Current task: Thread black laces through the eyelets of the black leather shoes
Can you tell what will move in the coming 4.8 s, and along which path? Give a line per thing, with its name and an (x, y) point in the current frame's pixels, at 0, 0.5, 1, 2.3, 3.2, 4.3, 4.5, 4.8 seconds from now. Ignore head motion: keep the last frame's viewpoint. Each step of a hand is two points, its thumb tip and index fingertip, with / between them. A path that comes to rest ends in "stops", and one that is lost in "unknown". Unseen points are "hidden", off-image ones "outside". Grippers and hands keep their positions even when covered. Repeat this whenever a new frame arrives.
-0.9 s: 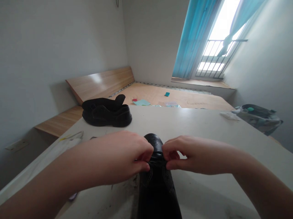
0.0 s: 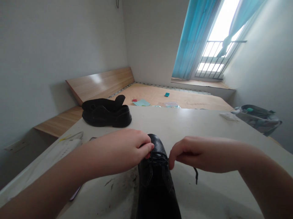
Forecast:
black shoelace: (158, 160) (155, 158) (158, 157) (159, 154) (158, 160) (154, 166) (157, 164) (157, 159)
left hand: (153, 146)/(144, 160) (147, 173)/(138, 180) (155, 166)/(148, 187) (154, 160)/(159, 159) (156, 167)/(155, 174) (147, 172)/(145, 176) (152, 171)/(151, 171) (153, 161)/(149, 167)
right hand: (182, 161)/(173, 173) (156, 145)/(158, 152) (171, 158)/(173, 158) (171, 148)/(161, 143) (149, 163)/(157, 176) (154, 172)/(159, 176) (159, 166)/(163, 174) (167, 162)/(169, 169)

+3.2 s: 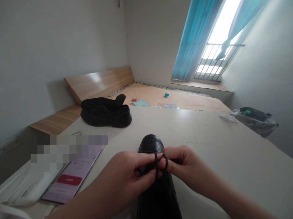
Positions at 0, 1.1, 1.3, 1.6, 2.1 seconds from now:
black shoelace: (161, 162) (157, 168) (160, 166) (160, 161) (158, 165)
left hand: (159, 170)/(158, 177) (149, 175)/(148, 179) (155, 174)/(153, 173) (156, 163)/(151, 169) (143, 164)/(136, 173)
right hand: (153, 165)/(160, 179) (158, 175)/(163, 179) (163, 168)/(166, 177) (170, 164)/(172, 171) (183, 172)/(186, 182)

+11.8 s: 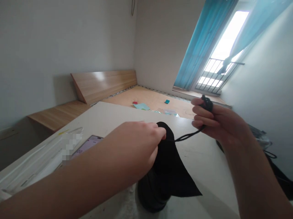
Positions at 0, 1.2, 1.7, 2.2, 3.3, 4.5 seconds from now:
black leather shoe: (155, 186) (157, 170) (158, 170) (159, 169) stops
black shoelace: (197, 130) (178, 145) stops
black insole: (174, 167) (183, 144) (178, 153) (169, 134) (161, 133) (181, 175)
left hand: (153, 145)/(160, 146) (151, 149)/(147, 144) (154, 138)/(154, 138) (149, 135)/(152, 139) (154, 148)/(157, 150) (153, 152)/(163, 137)
right hand: (196, 103)/(193, 110) (173, 125)/(169, 123) (161, 142)/(168, 138) (170, 146)/(168, 137) (161, 144)/(169, 139) (189, 181)/(197, 186)

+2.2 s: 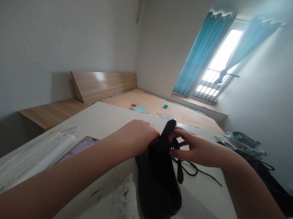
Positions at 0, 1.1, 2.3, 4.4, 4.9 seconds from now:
black insole: (171, 140) (163, 139) (183, 186) hidden hidden
left hand: (149, 139)/(152, 144) (153, 154)/(157, 156) (152, 158)/(163, 143) (153, 153)/(160, 148) (152, 154)/(161, 144)
right hand: (171, 152)/(169, 143) (161, 150)/(170, 145) (192, 193)/(200, 200) unknown

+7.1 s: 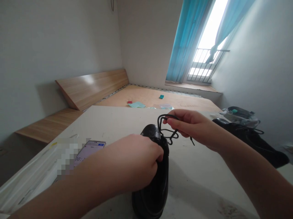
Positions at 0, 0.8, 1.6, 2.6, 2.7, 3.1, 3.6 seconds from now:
black leather shoe: (155, 179) (152, 167) (152, 167) (153, 167) (154, 167) (152, 168) (152, 169)
black shoelace: (166, 125) (166, 117) (161, 117) (166, 129) stops
left hand: (150, 160)/(155, 170) (155, 107)/(156, 103) (127, 94)/(131, 85) (157, 141)/(160, 143) (156, 141)/(160, 142) (159, 141)/(160, 139) (160, 141)/(160, 140)
right hand: (163, 121)/(164, 126) (155, 103)/(158, 116) (177, 97)/(179, 102) (171, 144)/(172, 141) (169, 143)/(171, 143) (168, 144)/(171, 146) (171, 145)/(172, 146)

